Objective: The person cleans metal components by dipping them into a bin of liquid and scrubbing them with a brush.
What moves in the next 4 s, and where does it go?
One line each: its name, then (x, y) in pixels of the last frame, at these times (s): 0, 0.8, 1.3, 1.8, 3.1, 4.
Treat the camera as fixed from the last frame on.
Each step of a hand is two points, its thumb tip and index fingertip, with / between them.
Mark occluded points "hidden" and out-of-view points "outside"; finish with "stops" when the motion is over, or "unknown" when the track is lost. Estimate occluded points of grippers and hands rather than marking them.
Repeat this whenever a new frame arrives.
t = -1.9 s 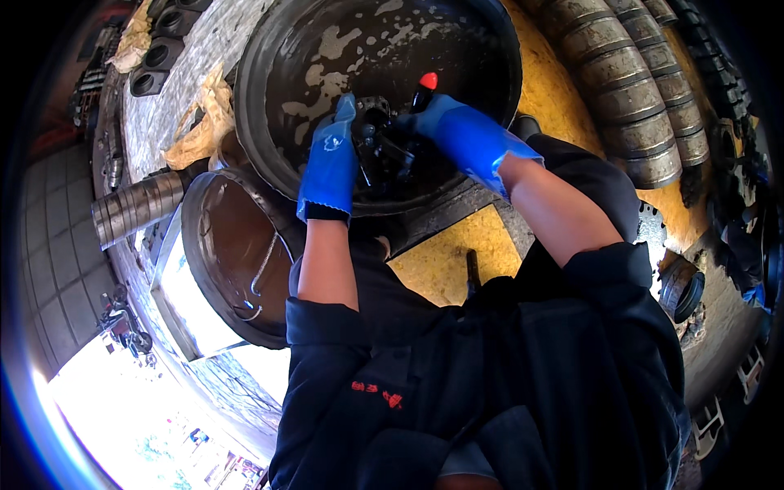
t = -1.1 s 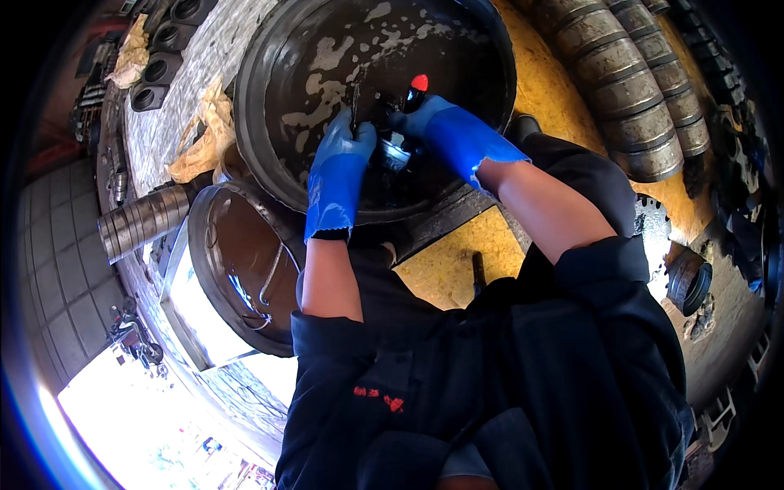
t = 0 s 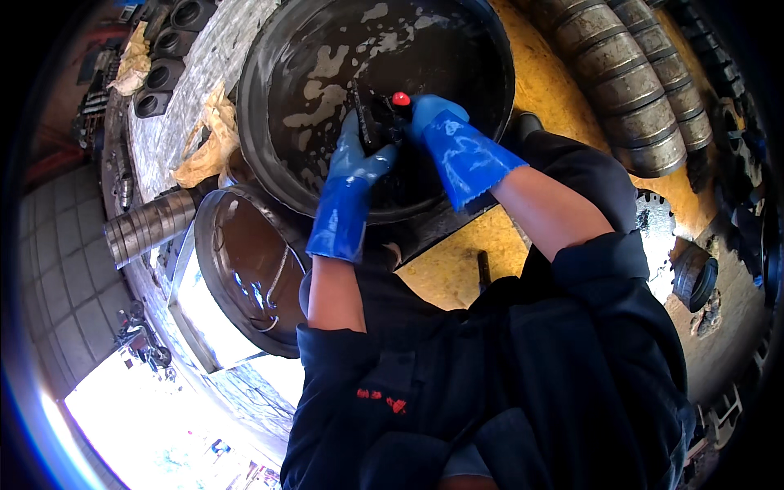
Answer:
brush with red-tipped black handle: (397, 113) (399, 118) (389, 132) (409, 109) (403, 110) (402, 126)
dark metal flanged bearing housing: (374, 122) (385, 143) (371, 159) (370, 153) (374, 156) (380, 160)
left hand: (392, 144)/(369, 109) (363, 123)/(355, 122) (349, 128)/(349, 130) (349, 128)/(344, 132) (348, 123)/(354, 125) (356, 110)/(370, 119)
right hand: (393, 126)/(405, 114) (399, 127)/(404, 115) (381, 137)/(374, 121) (394, 134)/(401, 125) (390, 127)/(398, 123) (382, 162)/(395, 147)

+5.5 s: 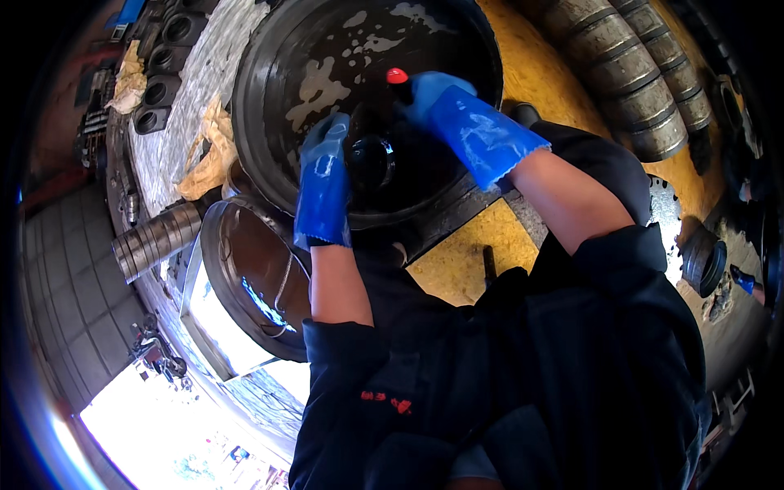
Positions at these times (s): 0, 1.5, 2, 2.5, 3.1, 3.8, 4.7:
brush with red-tipped black handle: (403, 96) (412, 129) (416, 91) (409, 86) (382, 119) (385, 75) (441, 96)
dark metal flanged bearing housing: (370, 159) (366, 156) (362, 156) (361, 151) (355, 164) (365, 152) (380, 146)
left hand: (345, 119)/(345, 114) (333, 121)/(338, 117) (318, 120)/(333, 114) (319, 131)/(329, 119) (326, 133)/(333, 118) (334, 128)/(331, 142) (359, 120)/(366, 127)
right hand: (398, 108)/(410, 99) (395, 145)/(403, 138) (400, 101)/(408, 100) (389, 90)/(396, 92) (371, 120)/(376, 121) (376, 71)/(381, 79) (419, 102)/(435, 105)

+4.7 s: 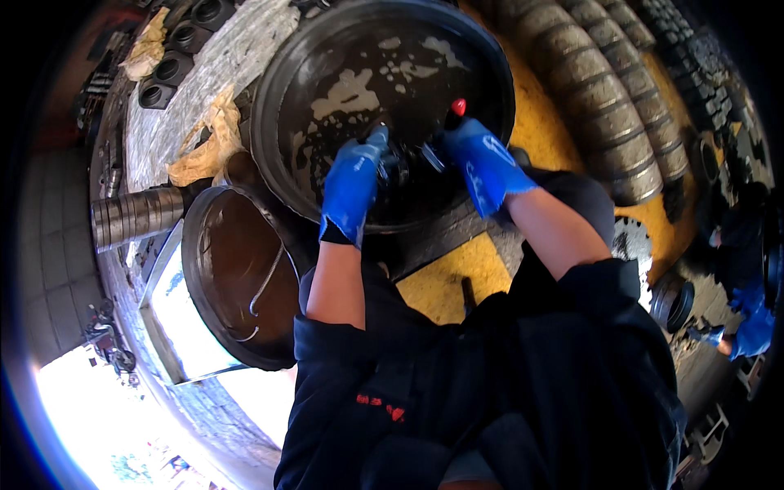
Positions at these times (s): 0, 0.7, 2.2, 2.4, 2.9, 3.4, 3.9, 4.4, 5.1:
brush with red-tipped black handle: (448, 127) (433, 126) (450, 113) (454, 102) (459, 90) (463, 93) (462, 95) (457, 109) (388, 132)
dark metal flanged bearing housing: (390, 162) (423, 163) (412, 148) (417, 140) (407, 134) (408, 135) (399, 138) (395, 144) (376, 144)
left hand: (377, 133)/(378, 142) (410, 158)/(406, 147) (418, 138)/(411, 140) (428, 137)/(418, 133) (424, 134)/(413, 131) (425, 137)/(416, 131) (418, 138)/(407, 139) (412, 133)/(409, 124) (401, 143)/(391, 145)
right hand: (428, 130)/(440, 135) (427, 140)/(433, 127) (433, 94)/(426, 99) (437, 87)/(427, 94) (444, 82)/(430, 94) (445, 83)/(432, 93) (450, 85)/(435, 91) (443, 101)/(432, 98) (398, 127)/(390, 117)

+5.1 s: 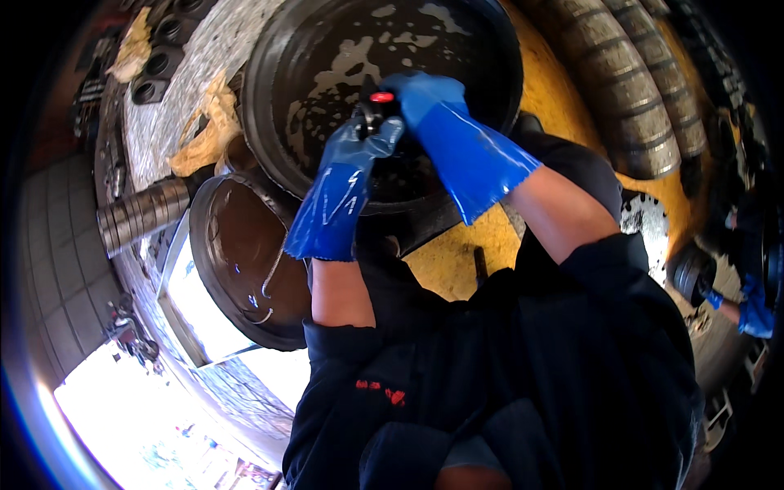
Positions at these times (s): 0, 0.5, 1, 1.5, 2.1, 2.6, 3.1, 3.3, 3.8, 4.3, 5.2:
brush with red-tipped black handle: (385, 105) (371, 84) (386, 71) (398, 73) (405, 82) (419, 71) (466, 24) (469, 26) (461, 38) (451, 46) (441, 57)
dark metal flanged bearing housing: (372, 120) (337, 115) (320, 124) (323, 134) outside outside hidden hidden hidden hidden hidden
left hand: (397, 120)/(388, 121) (352, 115)/(357, 121) (319, 114)/(337, 124) (318, 115)/(337, 125) outside (398, 127)/(391, 127) (421, 153)/(400, 143) (394, 129)/(367, 117) (326, 100)/(290, 95) (323, 119)/(314, 104) (305, 128)/(302, 117)
right hand: (395, 99)/(386, 90) (395, 93)/(382, 80) (413, 86)/(397, 74) (415, 85)/(407, 75) (421, 83)/(420, 77) (417, 82)/(415, 74) (458, 22)/(448, 10) (455, 17)/(452, 6) (447, 42)/(444, 37) (435, 53)/(435, 46) (427, 65)/(428, 61)

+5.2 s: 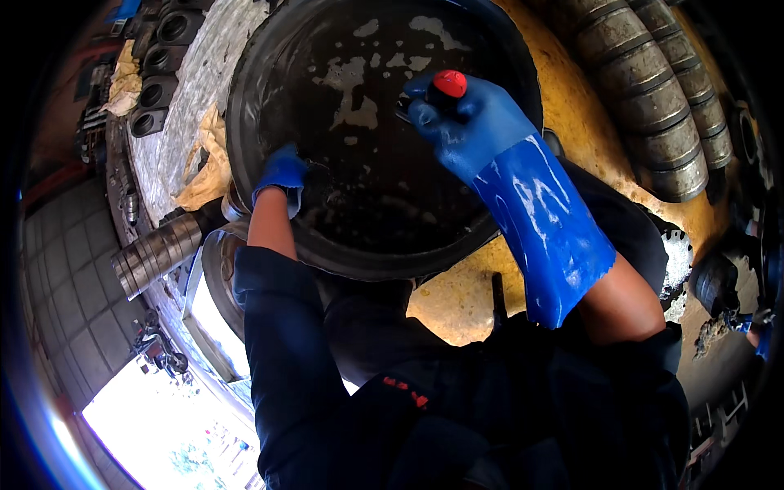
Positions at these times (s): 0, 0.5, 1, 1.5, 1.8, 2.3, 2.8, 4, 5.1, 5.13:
brush with red-tipped black handle: (435, 98) (428, 109) (412, 103) (416, 88) (408, 106) (418, 117) (386, 131) (425, 190) (436, 158) (435, 152)
metal flanged housing with shiny round rim: hidden hidden (313, 168) (321, 174) (326, 189) (367, 188) (368, 191) (371, 188) stops
left hand: (303, 164)/(298, 150) (289, 158)/(286, 150) (305, 177)/(295, 157) (319, 200)/(312, 190) (308, 199)/(302, 178) (324, 184)/(327, 176) (331, 219)/(315, 177) (325, 203)/(314, 177) (338, 193)/(321, 172) (338, 194)/(320, 172)
right hand: (417, 114)/(419, 103) (410, 124)/(407, 107) (401, 116)/(403, 98) (401, 108)/(408, 92) (406, 128)/(410, 111) (400, 123)/(403, 116) (365, 147)/(376, 143) (420, 200)/(419, 183) (410, 176)/(418, 171) (408, 170)/(413, 167)

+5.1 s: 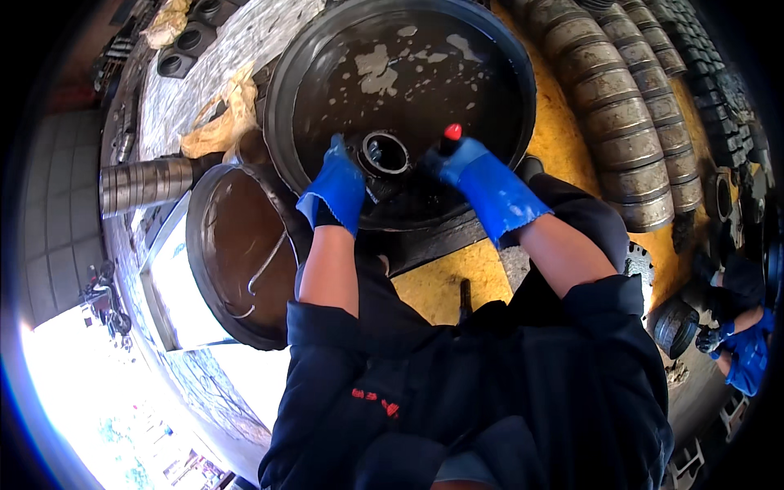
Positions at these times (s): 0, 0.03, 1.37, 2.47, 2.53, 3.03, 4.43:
brush with red-tipped black handle: (445, 148) (444, 144) (442, 129) (448, 123) (443, 125) (403, 123) (434, 105)
metal flanged housing with shiny round rim: (383, 157) (382, 157) (374, 160) (391, 153) (391, 153) (385, 160) (366, 140)
left hand: (354, 156)/(343, 136) (353, 157)/(342, 137) (349, 138)/(347, 136) (360, 130)/(371, 141) (361, 130)/(370, 141) (373, 125)/(372, 128) (341, 144)/(340, 135)
right hand: (420, 156)/(426, 156) (419, 152)/(423, 153) (429, 136)/(438, 134) (425, 120)/(434, 122) (425, 123)/(438, 125) (383, 135)/(380, 126) (421, 103)/(421, 111)

